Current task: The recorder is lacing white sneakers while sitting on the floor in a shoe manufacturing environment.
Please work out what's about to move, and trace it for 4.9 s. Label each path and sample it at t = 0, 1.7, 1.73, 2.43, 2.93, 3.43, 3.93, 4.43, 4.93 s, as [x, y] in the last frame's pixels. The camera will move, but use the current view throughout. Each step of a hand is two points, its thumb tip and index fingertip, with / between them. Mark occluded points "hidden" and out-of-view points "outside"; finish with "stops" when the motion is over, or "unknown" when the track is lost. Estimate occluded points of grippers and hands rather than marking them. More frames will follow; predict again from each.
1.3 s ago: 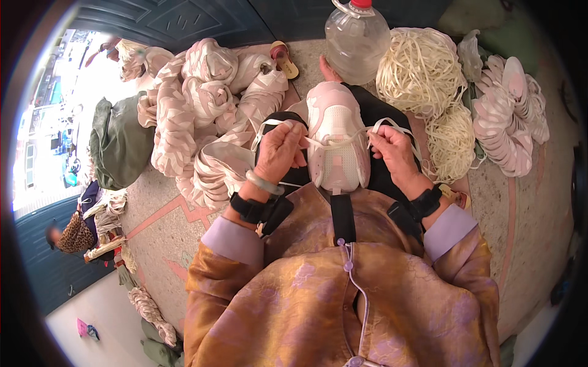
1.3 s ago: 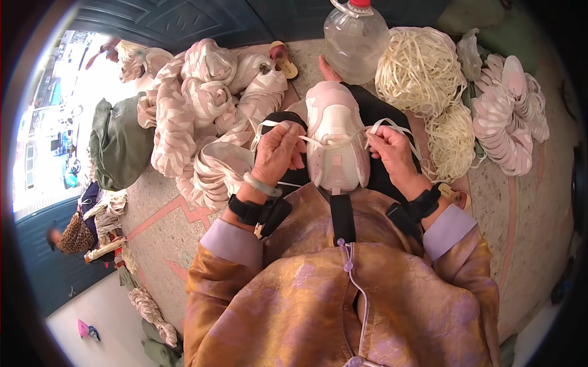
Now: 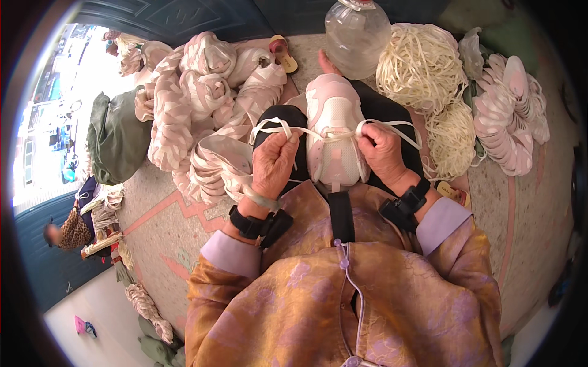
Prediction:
white shoelace: [334, 137] [342, 135] [341, 134] [330, 128] [326, 129] [329, 131] [345, 138] stops
left hand: [296, 137]/[302, 133] [323, 135]/[316, 126] [322, 135]/[313, 124] [326, 159]/[317, 137] [318, 155]/[321, 142] [319, 153]/[323, 135] [321, 153]/[321, 142] [325, 139]/[332, 128] [330, 134]/[345, 117]
right hand: [362, 136]/[364, 135] [376, 139]/[378, 141] [372, 140]/[375, 141] [334, 146]/[335, 140] [327, 144]/[332, 141] [339, 150]/[341, 149] [455, 206]/[456, 207] [389, 165]/[389, 152] [365, 156]/[367, 150]

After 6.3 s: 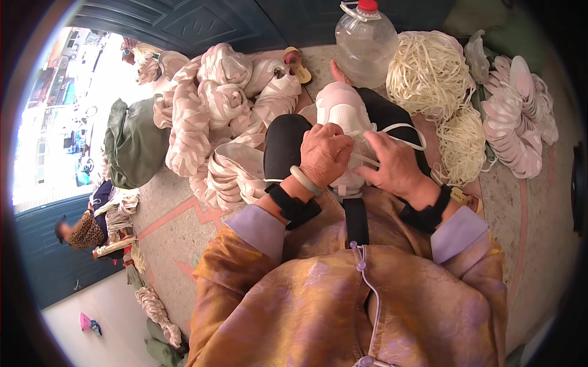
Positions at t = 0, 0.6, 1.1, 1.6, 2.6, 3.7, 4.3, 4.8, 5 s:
white shoelace: [360, 142] [363, 139] [362, 142] [359, 145] [349, 142] [354, 144] [351, 147] [354, 145] [347, 145]
left hand: [345, 145]/[349, 141] [359, 151]/[354, 151] [361, 151]/[352, 150] [325, 159]/[320, 162] [335, 154]/[335, 142] [264, 178]/[261, 182] [273, 176]/[271, 175] [324, 202]/[319, 199] [348, 219]/[347, 217]
right hand: [364, 166]/[371, 136] [369, 158]/[373, 144] [369, 156]/[368, 147] [374, 162]/[379, 135] [365, 135]/[365, 133] [367, 139]/[371, 137] [384, 163]/[385, 157] [368, 140]/[372, 140] [358, 153]/[359, 150]

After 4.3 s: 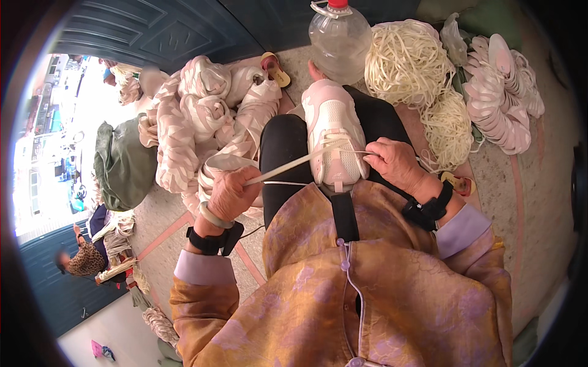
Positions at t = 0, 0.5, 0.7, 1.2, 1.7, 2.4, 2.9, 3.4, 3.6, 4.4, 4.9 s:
white shoelace: [334, 144] [336, 143] [330, 143] [339, 148] [333, 145] [328, 147] [321, 153] [335, 145] stops
left hand: [261, 181]/[258, 182] [312, 202]/[306, 199] [338, 216]/[337, 214] [297, 205]/[296, 203] [223, 196]/[221, 194] [160, 207]/[158, 205] [153, 197]/[156, 201] [308, 156]/[306, 170] [309, 133]/[312, 147] [310, 149]/[314, 148] [309, 152]/[311, 147]
right hand: [369, 156]/[370, 150] [351, 135]/[355, 135] [343, 150]/[343, 147] [337, 126]/[334, 126] [455, 161]/[451, 151] [470, 158]/[480, 159] [502, 161]/[501, 167] [374, 153]/[371, 161] [364, 134]/[361, 148] [361, 141]/[362, 142] [354, 141]/[358, 141]

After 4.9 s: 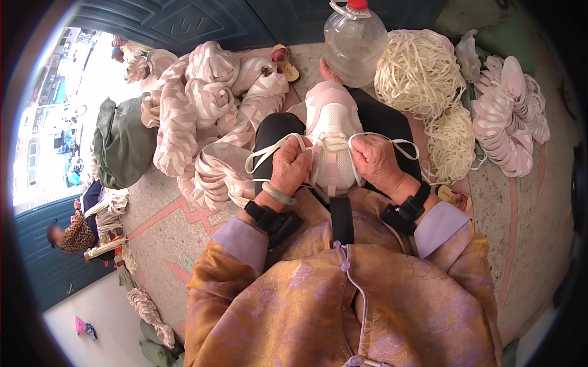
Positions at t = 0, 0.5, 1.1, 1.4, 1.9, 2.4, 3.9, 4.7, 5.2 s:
white shoelace: [334, 144] [337, 145] [334, 144] [326, 139] [327, 139] [322, 135] [344, 146] [361, 144] [337, 134]
left hand: [309, 152]/[312, 147] [309, 153]/[312, 147] [321, 159]/[306, 146] [321, 163]/[310, 154] [317, 162]/[311, 158] [314, 147]/[313, 146] [329, 123]/[345, 117] [354, 154]/[364, 153] [316, 132]/[316, 133]
right hand: [356, 146]/[360, 146] [363, 156]/[371, 153] [345, 156]/[347, 157] [326, 156]/[325, 155] [324, 158]/[326, 155] [320, 138]/[323, 137] [380, 163]/[387, 164] [386, 161]/[392, 162] [358, 153]/[363, 143]

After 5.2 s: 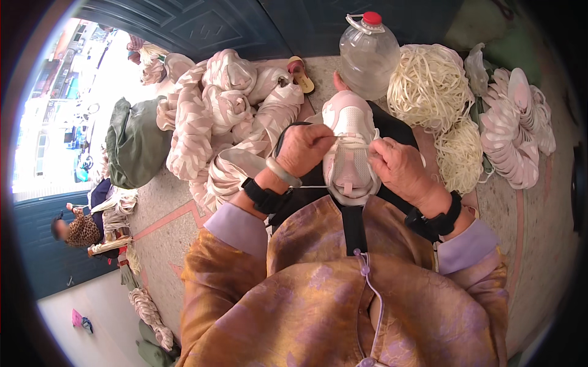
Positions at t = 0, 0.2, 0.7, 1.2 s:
left hand: [332, 141]/[332, 142] [335, 152]/[335, 151] [338, 163]/[335, 157] [335, 164]/[333, 159]

